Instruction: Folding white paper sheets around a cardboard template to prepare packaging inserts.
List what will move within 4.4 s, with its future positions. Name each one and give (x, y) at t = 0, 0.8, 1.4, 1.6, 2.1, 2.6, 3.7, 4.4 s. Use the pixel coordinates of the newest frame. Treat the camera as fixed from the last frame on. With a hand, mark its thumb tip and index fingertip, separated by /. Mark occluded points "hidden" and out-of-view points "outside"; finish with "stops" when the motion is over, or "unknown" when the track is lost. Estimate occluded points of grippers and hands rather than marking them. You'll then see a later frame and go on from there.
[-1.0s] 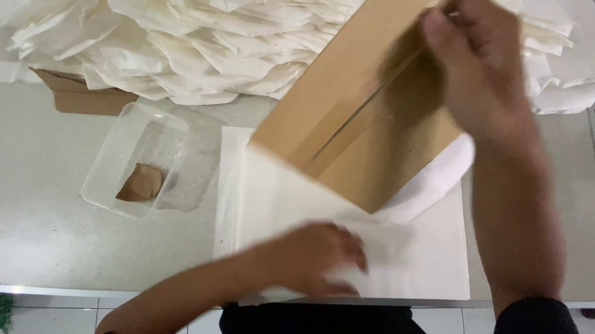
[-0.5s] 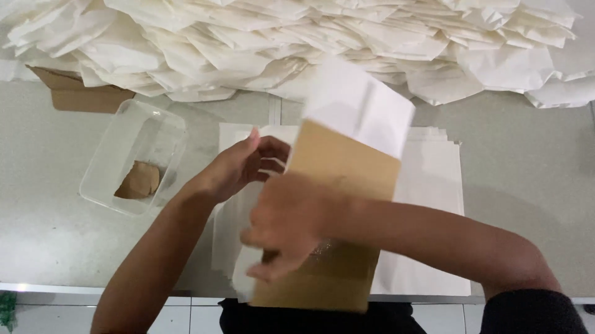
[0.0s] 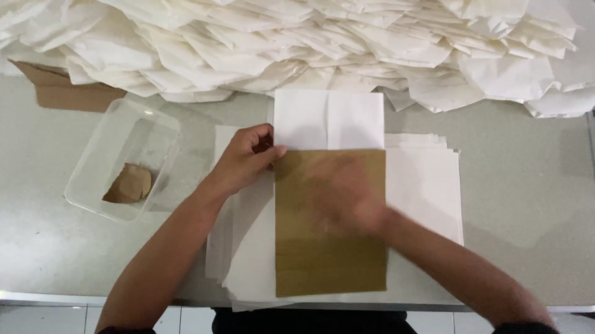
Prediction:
folded white paper sheet: (329, 121) (323, 123) (327, 138) (327, 141) (325, 151) (324, 149) stops
left hand: (284, 152)/(280, 153) (311, 155)/(290, 133) (301, 155)/(301, 150) (301, 156)/(304, 159) (311, 177)/(320, 185) (314, 177)/(312, 177) (309, 177)/(306, 178) (314, 177)/(305, 180)
right hand: (295, 217)/(298, 199) (355, 140)/(361, 129) (355, 156)/(359, 145) (353, 159)/(350, 150) (343, 174)/(343, 170) (325, 191)/(324, 190) (323, 178)/(335, 167) (355, 209)/(350, 204)

